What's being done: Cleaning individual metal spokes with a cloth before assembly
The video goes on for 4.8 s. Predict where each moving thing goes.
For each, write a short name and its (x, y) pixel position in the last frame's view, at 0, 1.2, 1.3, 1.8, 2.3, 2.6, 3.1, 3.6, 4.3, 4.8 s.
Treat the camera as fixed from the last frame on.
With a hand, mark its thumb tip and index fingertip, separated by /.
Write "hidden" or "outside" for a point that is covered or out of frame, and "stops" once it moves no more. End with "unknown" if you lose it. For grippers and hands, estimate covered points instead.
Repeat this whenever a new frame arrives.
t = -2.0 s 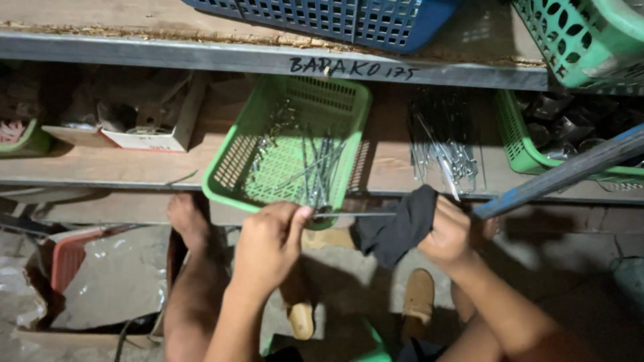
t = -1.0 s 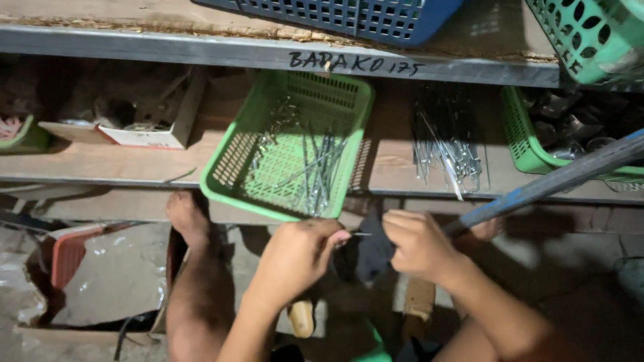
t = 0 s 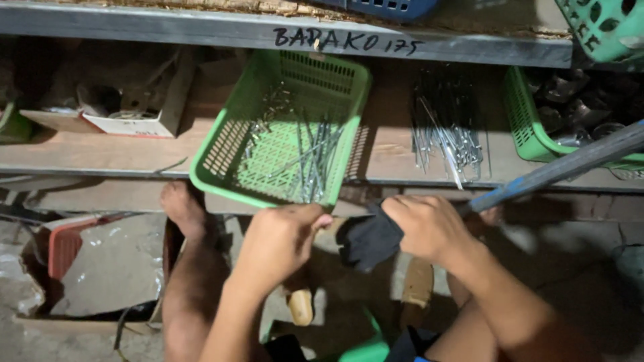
dark cloth: (370, 239) (377, 250) (375, 251) (379, 232) (363, 255) (369, 249) (376, 242) (373, 234) (401, 209) (370, 257)
metal spoke: hidden hidden hidden hidden hidden hidden hidden hidden (375, 190) (364, 198)
left hand: (323, 225)/(318, 231) (341, 231)/(340, 235) (325, 227)/(321, 232) (326, 226)/(321, 228) (344, 229)/(335, 237) (345, 238)/(340, 243) (325, 228)/(322, 230) (332, 228)/(322, 235) (326, 211)/(326, 218) (365, 231)/(342, 223)
right hand: (399, 214)/(388, 214) (400, 223)/(376, 216) (409, 212)/(383, 206) (408, 211)/(395, 206) (393, 216)/(378, 220) (386, 222)/(373, 226) (399, 214)/(385, 212) (394, 214)/(388, 215) (430, 187)/(420, 189) (364, 234)/(372, 234)

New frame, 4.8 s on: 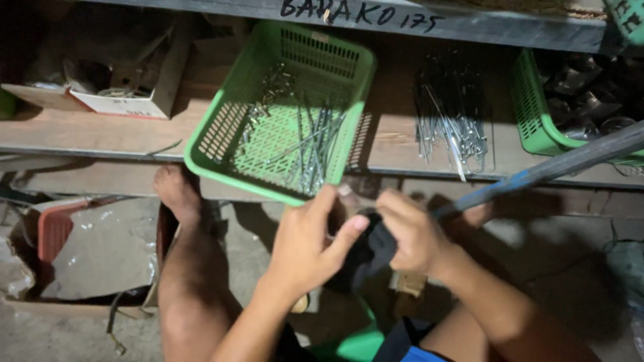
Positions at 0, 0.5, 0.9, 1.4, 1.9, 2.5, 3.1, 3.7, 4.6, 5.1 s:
dark cloth: (370, 251) (384, 211) (403, 234) (387, 198) (398, 252) (402, 196) (417, 228) (393, 206) (391, 258) (403, 196)
metal spoke: (366, 191) (353, 200) (370, 212) (369, 196) (380, 212) (381, 201) (390, 203) (359, 207) (349, 218) (376, 196)
left hand: (366, 225)/(342, 216) (334, 207)/(321, 209) (348, 232)/(350, 219) (341, 218)/(341, 213) (348, 224)/(343, 222) (351, 230)/(351, 214) (353, 221)/(346, 222) (327, 228)/(320, 222) (319, 207)/(311, 201) (346, 231)/(333, 233)
right hand: (365, 228)/(373, 227) (402, 198)/(397, 200) (403, 194)/(388, 201) (387, 186)/(389, 183) (418, 215)/(400, 201) (405, 183)/(407, 190) (411, 198)/(407, 194) (414, 206)/(408, 210) (394, 244)/(394, 244) (404, 186)/(397, 178)

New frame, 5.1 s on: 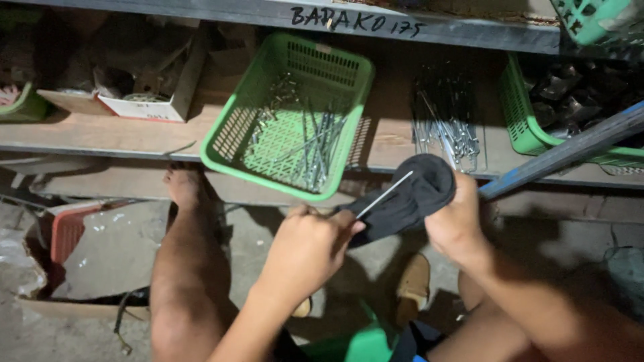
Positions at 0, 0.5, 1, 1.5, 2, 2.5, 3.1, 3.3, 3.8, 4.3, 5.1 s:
dark cloth: (408, 196) (423, 189) (382, 251) (388, 195) (369, 201) (359, 208) (358, 200) (347, 188) (351, 197) (355, 196) (357, 193)
metal spoke: (382, 196) (369, 175) (369, 217) (362, 207) (333, 140) hidden hidden hidden hidden hidden hidden
left hand: (354, 229)/(341, 231) (347, 220)/(344, 216) (347, 193)/(349, 232) (349, 229)/(337, 257) (334, 183)/(324, 205) (335, 177)/(326, 178) (329, 193)/(316, 187) (319, 173)/(317, 176) (312, 164)/(317, 169) (300, 181)/(297, 181) (316, 176)/(312, 172)
right hand: (408, 187)/(402, 179) (408, 168)/(402, 163) (385, 225)/(371, 208) (408, 187)/(383, 170) (384, 214)/(359, 179) (383, 221)/(349, 192) (374, 205)/(353, 175) (362, 198)/(345, 172) (360, 196)/(346, 175) (365, 194)/(348, 171) (367, 189)/(352, 165)

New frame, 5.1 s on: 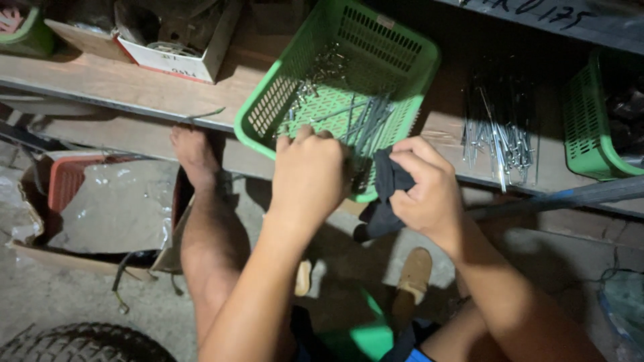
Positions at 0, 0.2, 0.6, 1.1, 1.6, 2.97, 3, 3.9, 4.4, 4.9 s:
dark cloth: (387, 191) (388, 191) (387, 192) (380, 186) (380, 184) (468, 235) (467, 236) (504, 189) (482, 181) (453, 218)
metal spoke: (497, 151) (497, 151) (497, 151) (497, 151) (497, 151) (489, 169) (488, 173) (541, 122) (490, 179) (497, 189)
left hand: (344, 167)/(339, 161) (340, 133)/(330, 123) (326, 139)/(325, 125) (329, 139)/(328, 136) (356, 180)/(355, 167) (483, 210)/(486, 199) (483, 210)/(486, 198) (470, 176)/(479, 191) (445, 199)/(433, 213) (417, 216)/(410, 232)
right hand: (398, 188)/(387, 159) (398, 189)/(386, 160) (400, 190)/(386, 164) (392, 189)/(380, 146) (392, 191)/(378, 147) (488, 207)/(487, 199) (486, 208)/(484, 202) (560, 170)/(553, 156) (555, 145)/(537, 132) (533, 172)/(521, 162)

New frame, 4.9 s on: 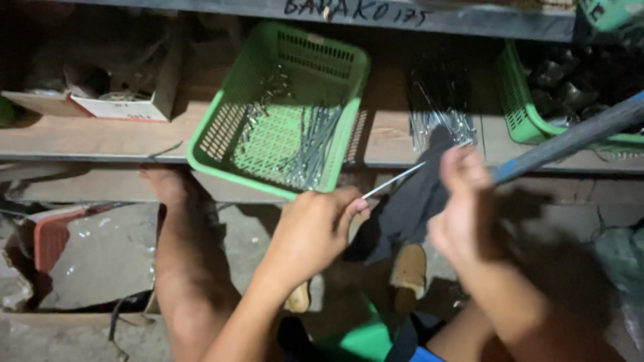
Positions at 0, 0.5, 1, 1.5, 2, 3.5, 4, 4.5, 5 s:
dark cloth: (408, 206) (384, 205) (368, 213) (423, 180) (407, 198) (398, 202) (401, 200) (370, 203) (374, 210)
metal spoke: (408, 172) (408, 165) (409, 155) (396, 160) (394, 172) (376, 186) (381, 175) (409, 150) (405, 161)
left hand: (358, 207)/(357, 223) (352, 201)/(356, 212) (355, 197)/(354, 217) (338, 193)/(351, 192) (350, 190)/(349, 172) (346, 209)/(347, 207) (339, 198)/(336, 197) (347, 192)/(347, 207) (347, 198)/(343, 210)
right hand: (463, 154)/(455, 147) (390, 160)/(394, 157) (365, 178)/(368, 180) (454, 128)/(454, 117) (417, 149)/(417, 143) (400, 160)/(405, 158) (426, 139)/(422, 147) (387, 166)/(378, 168) (388, 164)/(383, 155)

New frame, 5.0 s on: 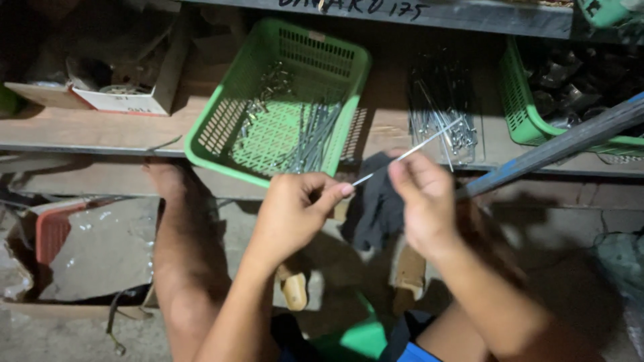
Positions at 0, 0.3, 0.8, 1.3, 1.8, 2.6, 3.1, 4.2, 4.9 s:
dark cloth: (374, 206) (399, 192) (386, 212) (364, 241) (384, 225) (368, 253) (386, 186) (387, 222) (379, 197)
metal spoke: (404, 155) (398, 163) (401, 169) (326, 142) (365, 194) (365, 203) (363, 187) (363, 186) (356, 180)
left hand: (346, 192)/(342, 205) (343, 190)/(340, 199) (352, 203)/(347, 212) (357, 192)/(324, 211) (358, 197)/(351, 196) (357, 200)/(354, 201) (344, 205)/(348, 210) (343, 195)/(346, 192) (345, 192)/(343, 193)
right hand: (388, 160)/(384, 151) (439, 142)/(430, 139) (426, 142)/(416, 138) (362, 198)/(371, 219) (376, 199)/(378, 199) (387, 191)/(380, 215) (372, 166)/(393, 170) (390, 158)/(406, 196) (370, 153)/(395, 167)

